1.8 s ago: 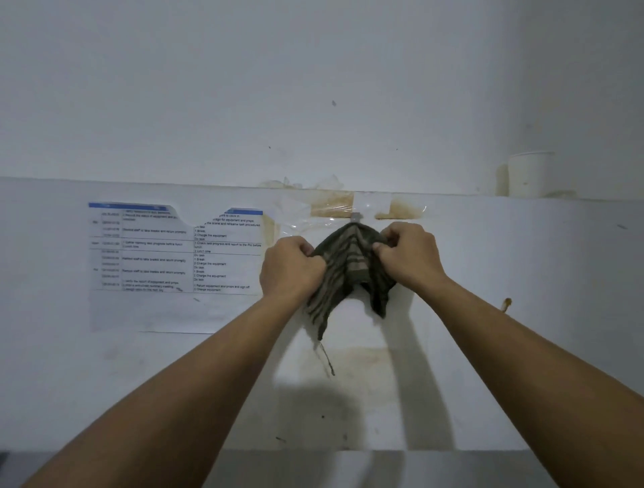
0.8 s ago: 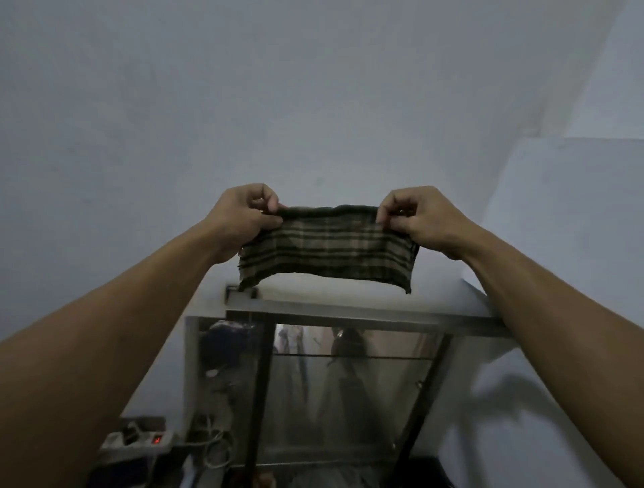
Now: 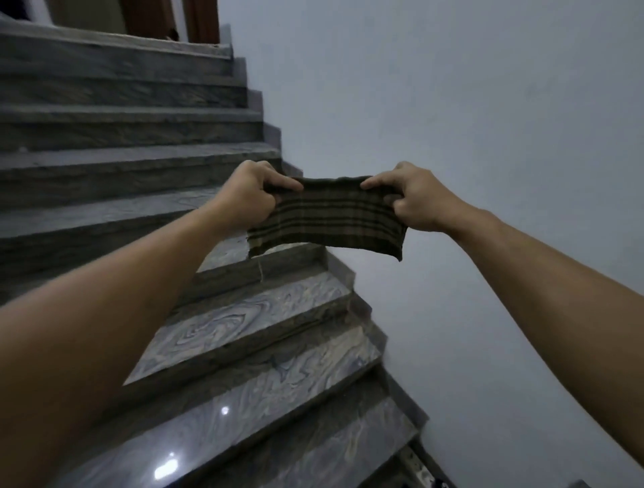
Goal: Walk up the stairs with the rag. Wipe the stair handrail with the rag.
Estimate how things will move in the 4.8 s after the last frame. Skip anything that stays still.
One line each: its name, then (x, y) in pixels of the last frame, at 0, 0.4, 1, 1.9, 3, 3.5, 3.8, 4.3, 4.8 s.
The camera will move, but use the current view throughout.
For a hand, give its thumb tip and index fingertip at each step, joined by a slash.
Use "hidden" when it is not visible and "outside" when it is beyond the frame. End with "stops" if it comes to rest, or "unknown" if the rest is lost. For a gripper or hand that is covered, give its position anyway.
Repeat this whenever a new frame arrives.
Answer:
green plaid rag: (328, 214) (251, 186) (192, 36) outside outside outside outside outside outside
left hand: (280, 196)/(300, 189) (206, 165)/(222, 158) (147, 9)/(159, 6) outside outside outside outside outside outside
right hand: (393, 198)/(362, 185) (301, 169)/(274, 161) (233, 22)/(207, 14) outside outside outside outside outside outside

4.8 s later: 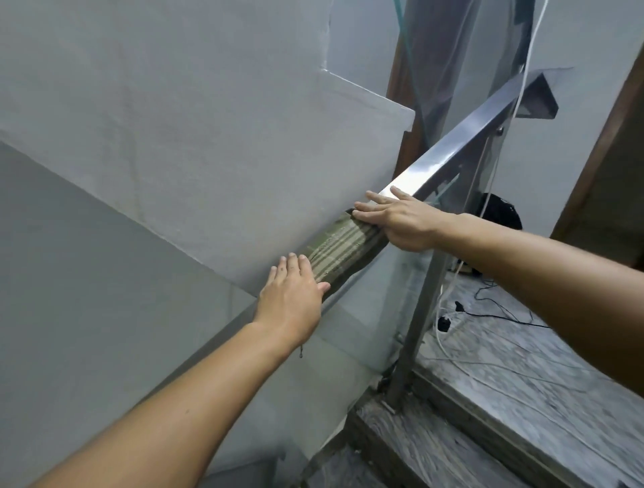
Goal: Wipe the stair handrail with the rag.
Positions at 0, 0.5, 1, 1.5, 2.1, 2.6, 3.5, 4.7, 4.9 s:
green plaid rag: (340, 250) (224, 363) (126, 450) outside outside hidden hidden hidden hidden
left hand: (322, 279)/(299, 254) (187, 407)/(168, 358) (109, 484)/(94, 421) outside outside unknown
right hand: (394, 223)/(354, 210) (266, 332)/(234, 306) (151, 446)/(140, 397) outside outside unknown

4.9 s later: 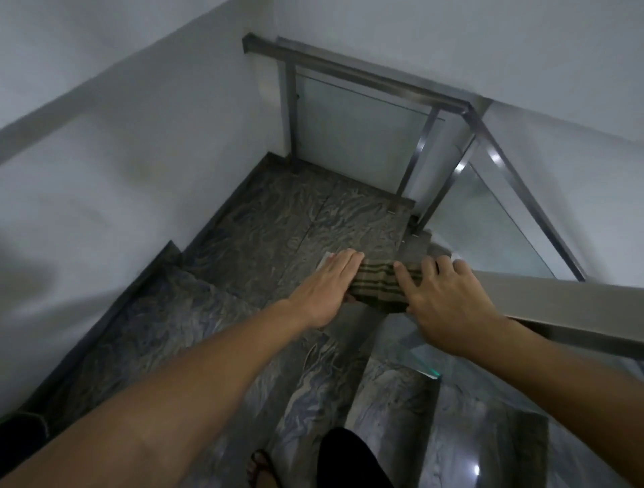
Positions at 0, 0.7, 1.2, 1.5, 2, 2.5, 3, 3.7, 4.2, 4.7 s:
green plaid rag: (378, 283) (372, 285) (342, 270) (324, 269) (310, 283) (310, 290) (308, 285) (332, 263) (352, 272) (375, 280)
left hand: (345, 287)/(359, 248) (347, 296)/(373, 258) (321, 274)/(351, 251) (308, 265)/(341, 251) (309, 271)/(321, 274) (309, 273)/(317, 290) (296, 270)/(319, 281) (348, 270)/(360, 282) (365, 285)/(380, 300) (389, 295)/(399, 311)
right hand: (404, 303)/(397, 254) (402, 308)/(394, 259) (341, 291)/(366, 266) (310, 292)/(333, 272) (301, 289)/(314, 293) (294, 292)/(311, 305) (287, 292)/(307, 309) (319, 254)/(332, 262) (334, 255)/(343, 275) (363, 267)/(374, 284)

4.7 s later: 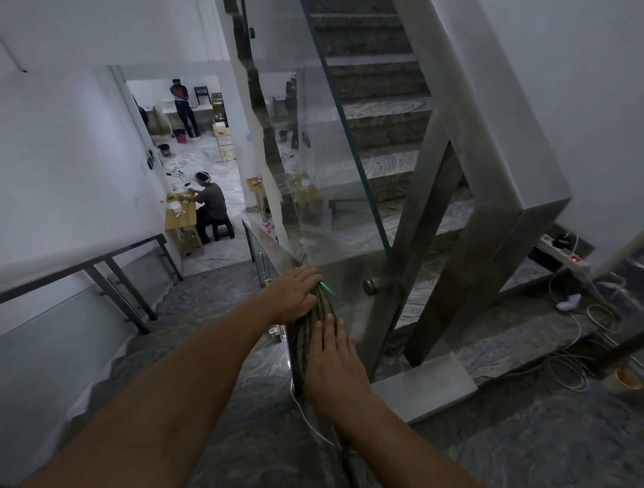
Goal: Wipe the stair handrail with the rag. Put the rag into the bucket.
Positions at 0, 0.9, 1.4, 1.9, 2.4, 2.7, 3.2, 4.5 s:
green plaid rag: (306, 330) (368, 413) (454, 404) (533, 409) outside outside outside outside
left hand: (315, 293)/(323, 273) (355, 418)/(334, 361) (432, 434)/(434, 379) (497, 389)/(497, 381) outside outside outside outside
right hand: (303, 359)/(321, 317) (411, 441)/(393, 409) (479, 397)/(466, 382) (571, 428)/(553, 408) outside outside outside outside

